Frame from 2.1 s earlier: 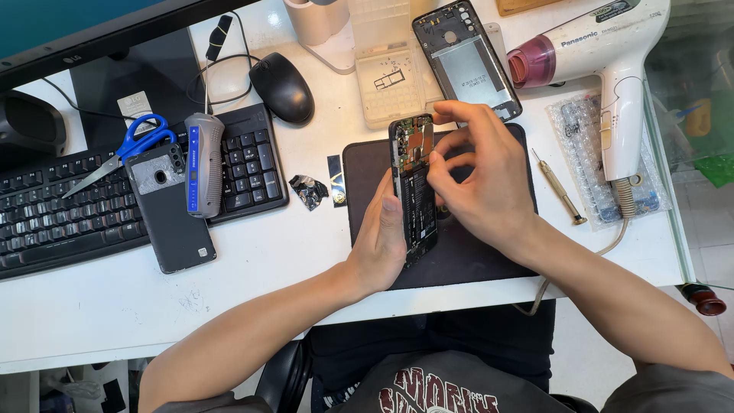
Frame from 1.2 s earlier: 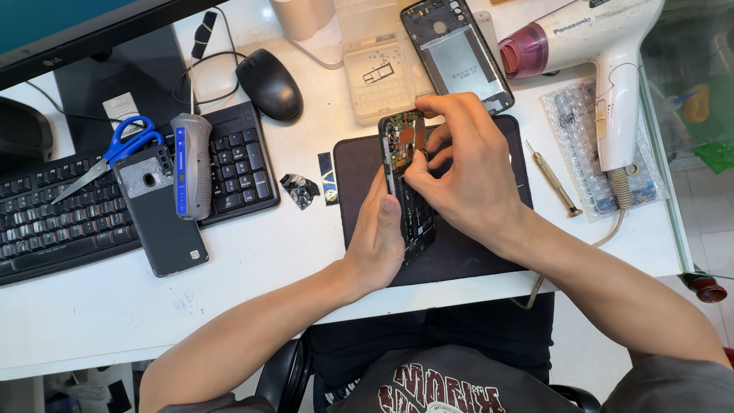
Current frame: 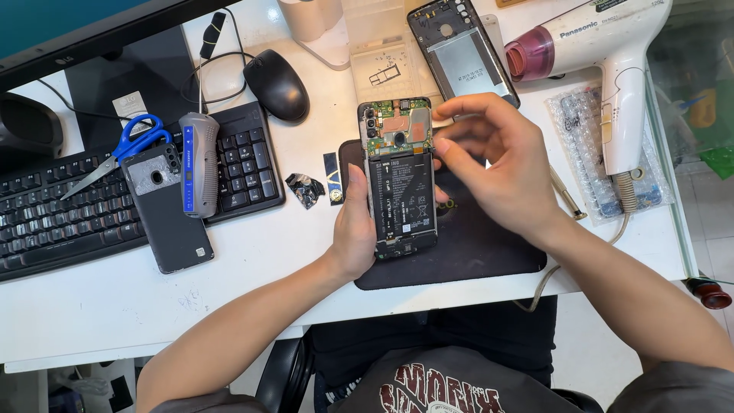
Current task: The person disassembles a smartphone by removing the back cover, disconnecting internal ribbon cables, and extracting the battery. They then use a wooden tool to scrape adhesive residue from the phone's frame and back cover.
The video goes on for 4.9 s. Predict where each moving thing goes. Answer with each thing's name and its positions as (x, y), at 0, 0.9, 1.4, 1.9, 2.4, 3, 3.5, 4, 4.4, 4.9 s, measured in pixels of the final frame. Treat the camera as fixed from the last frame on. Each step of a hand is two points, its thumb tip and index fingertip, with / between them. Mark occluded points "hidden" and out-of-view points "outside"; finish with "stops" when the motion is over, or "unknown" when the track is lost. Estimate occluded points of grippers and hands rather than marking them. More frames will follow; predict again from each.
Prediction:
opened smartphone with exposed battery: (398, 177) (407, 179) (416, 184) (415, 182) (384, 167) (388, 165) (387, 190) (416, 185) (422, 183) (417, 177)
gold precision screwdriver: (563, 192) (563, 192) (563, 192) (563, 192) (563, 192) (563, 192) (563, 192) (563, 192) (564, 175) (536, 208)
fingerprint sensor with flex cable and silver foil: hidden (493, 167) (493, 167) (493, 167) (493, 167) (493, 167) (506, 164) (511, 160) stops
left hand: (350, 166)/(428, 164) (370, 189)/(422, 177) (379, 199)/(430, 173) (377, 201)/(431, 165) (335, 153)/(416, 150) (337, 152)/(415, 146) (363, 168)/(414, 169) (408, 210)/(400, 174) (404, 227)/(395, 166) (402, 243)/(397, 220)
right hand: (439, 145)/(442, 113) (431, 151)/(411, 125) (439, 148)/(424, 145) (439, 151)/(402, 128) (443, 178)/(433, 127) (493, 181)/(487, 163) (510, 196)/(494, 174) (651, 151)/(647, 142) (567, 196)/(580, 190) (571, 195)/(565, 197)

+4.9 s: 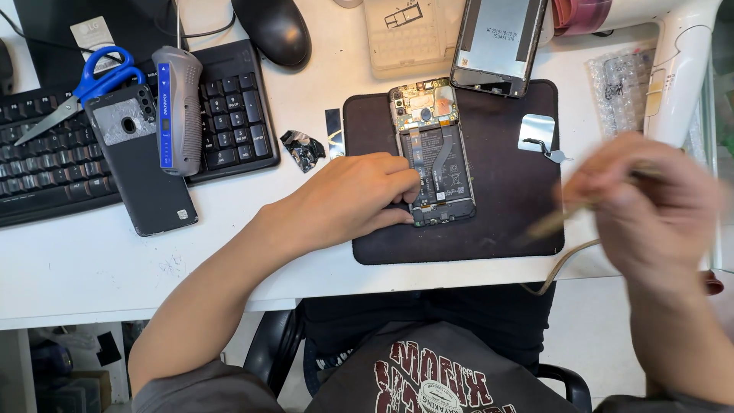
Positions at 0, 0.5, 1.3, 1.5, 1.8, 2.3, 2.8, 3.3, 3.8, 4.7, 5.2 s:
gold precision screwdriver: (585, 204) (463, 196) hidden hidden hidden hidden (460, 197) (456, 199) (460, 195) (485, 190) (476, 196)
left hand: (406, 223)/(402, 197) (407, 224)/(401, 198) (406, 227)/(407, 195) (403, 226)/(406, 189) (407, 223)/(408, 193) (406, 237)/(412, 202) (426, 235)/(421, 212) (401, 227)/(399, 212) (409, 232)/(408, 212) (422, 211)/(401, 204) (420, 195)/(414, 182)
right hand: (608, 182)/(599, 183) (448, 210)/(456, 156) (453, 261)/(440, 245) (447, 241)/(429, 224) (450, 247)/(394, 215) (460, 242)/(402, 200) (461, 216)/(440, 165) (456, 217)/(437, 172) (460, 210)/(442, 165) (480, 199)/(469, 152) (472, 208)/(458, 165)

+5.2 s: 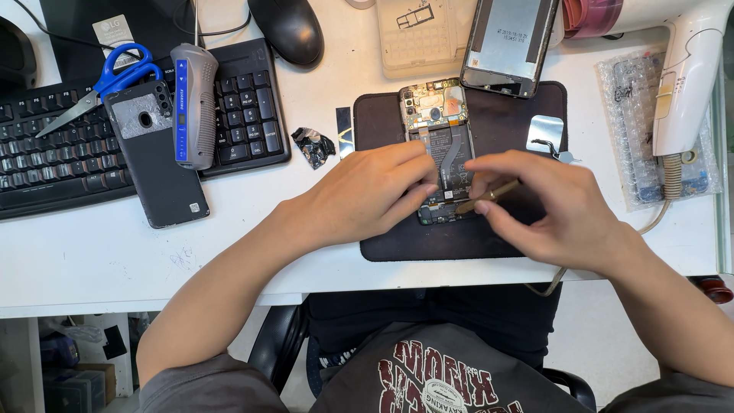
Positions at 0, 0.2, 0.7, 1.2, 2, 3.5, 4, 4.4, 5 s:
gold precision screwdriver: (486, 196) hidden hidden hidden (495, 183) hidden hidden (508, 207) (501, 200)
left hand: (429, 195)/(424, 182) (431, 207)/(421, 194) (420, 212)/(422, 198) (424, 213)/(419, 200) (438, 214)/(437, 200) (426, 212)/(424, 198) (432, 212)/(427, 197) (436, 216)/(432, 204) (436, 219)/(435, 210)
right hand: (482, 209)/(469, 166) (459, 243)/(469, 224) (481, 242)/(428, 217) (477, 241)/(430, 198) (493, 197)/(485, 148) (486, 245)/(431, 212) (481, 233)/(435, 194) (503, 224)/(484, 161) (498, 214)/(480, 157)

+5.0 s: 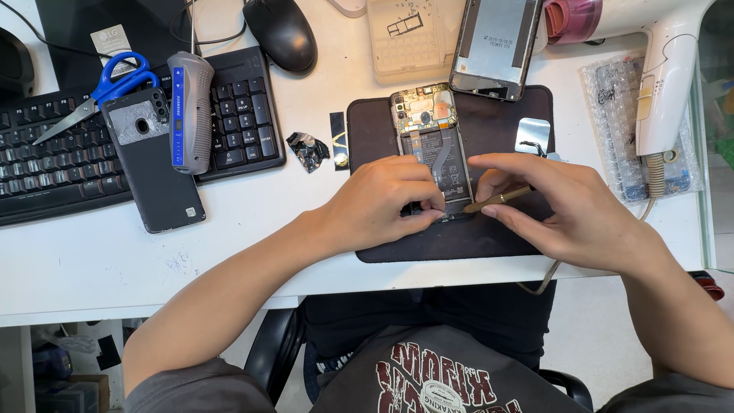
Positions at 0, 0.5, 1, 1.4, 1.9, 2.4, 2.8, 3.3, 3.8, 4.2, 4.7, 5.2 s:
gold precision screwdriver: (498, 200) (499, 200) (495, 191) (496, 196) (477, 211) hidden hidden hidden (506, 184) (497, 181) (519, 152) (520, 153)
left hand: (436, 220)/(435, 211) (435, 220)/(434, 211) (439, 221)/(437, 214) (434, 204)/(430, 196) (430, 204)/(428, 193) (426, 206)/(426, 194) (422, 213)/(424, 196) (422, 208)/(429, 194) (431, 210)/(434, 199) (436, 215)/(443, 202) (369, 5)/(367, 2) (368, 6)/(359, 14)
right hand: (496, 214)/(477, 158) (497, 214)/(478, 160) (488, 206)/(480, 146) (486, 208)/(478, 151) (472, 225)/(447, 177) (460, 245)/(419, 217) (454, 255)/(408, 216) (458, 253)/(421, 203) (502, 198)/(495, 137) (492, 195)/(485, 133) (508, 166)/(520, 101) (506, 166)/(518, 100)

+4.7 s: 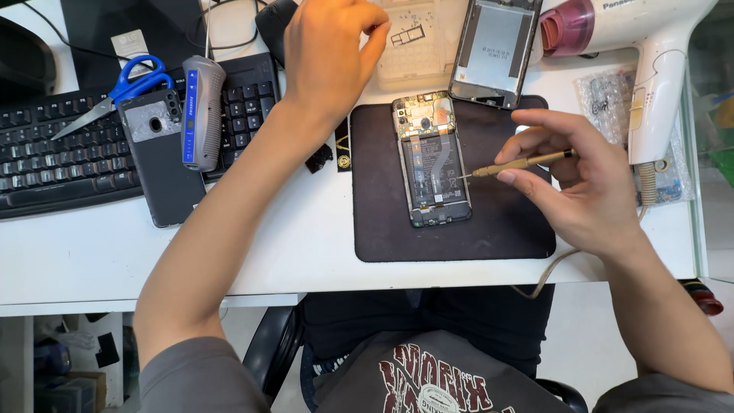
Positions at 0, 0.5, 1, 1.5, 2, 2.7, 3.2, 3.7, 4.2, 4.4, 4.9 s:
phone back cover with silver inner panel: (495, 38) (495, 38) (495, 38) (495, 38) (495, 38) (513, 38) (512, 42) (513, 45) (505, 43) (505, 40) (503, 33)
gold precision screwdriver: (516, 164) (517, 164) (526, 158) (564, 101) (592, 61) (604, 59) (602, 62) (600, 67) (596, 65) (591, 63) (584, 58)
left hand: (380, 27)/(378, 24) (378, 28)/(370, 35) (373, 57)/(381, 41) (417, 120)/(409, 110) (466, 12)/(472, 9) (476, 4)/(465, 2) (460, 19)/(461, 20) (471, 21)/(465, 14) (473, 21)/(467, 13) (465, 15)/(466, 4) (463, 11)/outside
right hand: (506, 177)/(517, 116) (504, 177)/(515, 116) (515, 166)/(527, 111) (552, 115)/(553, 64) (563, 57)/(569, 45) (572, 53)/(576, 42) (572, 52)/(573, 45) (570, 53)/(570, 47) (567, 56)/(567, 50) (567, 58)/(566, 52) (561, 54)/(559, 53)

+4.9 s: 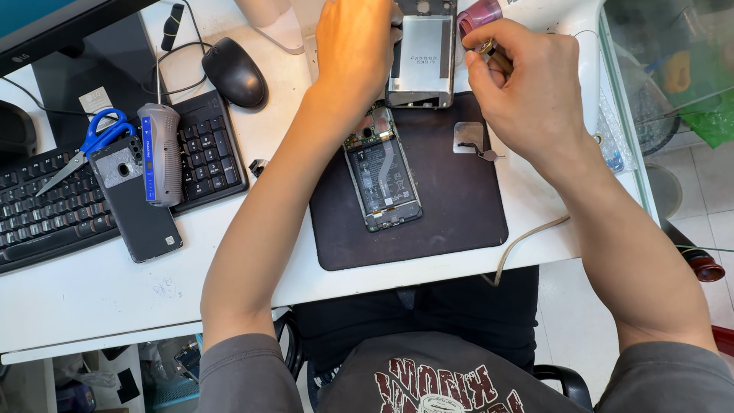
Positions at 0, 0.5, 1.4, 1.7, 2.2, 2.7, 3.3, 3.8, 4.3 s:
phone back cover with silver inner panel: (422, 44) (426, 47) (416, 59) stops
gold precision screwdriver: (497, 56) (489, 57) (412, 24) (419, 14) (416, 11) (379, 26) (419, 190) (414, 223) (407, 234)
left hand: (392, 28)/(391, 18) (388, 33)/(383, 12) (391, 67)/(385, 60) (395, 68)/(386, 60) (328, 17)/(312, 11) (293, 113)/(289, 107) (350, 201)/(345, 183) (357, 223)/(357, 189) (357, 222)/(370, 183)
right hand: (475, 56)/(475, 54) (469, 57)/(466, 54) (415, 35)/(422, 33) (422, 40)/(429, 28) (420, 18)/(439, 27) (363, 42)/(367, 27) (405, 198)/(407, 183) (406, 231)/(405, 218) (395, 234)/(394, 222)

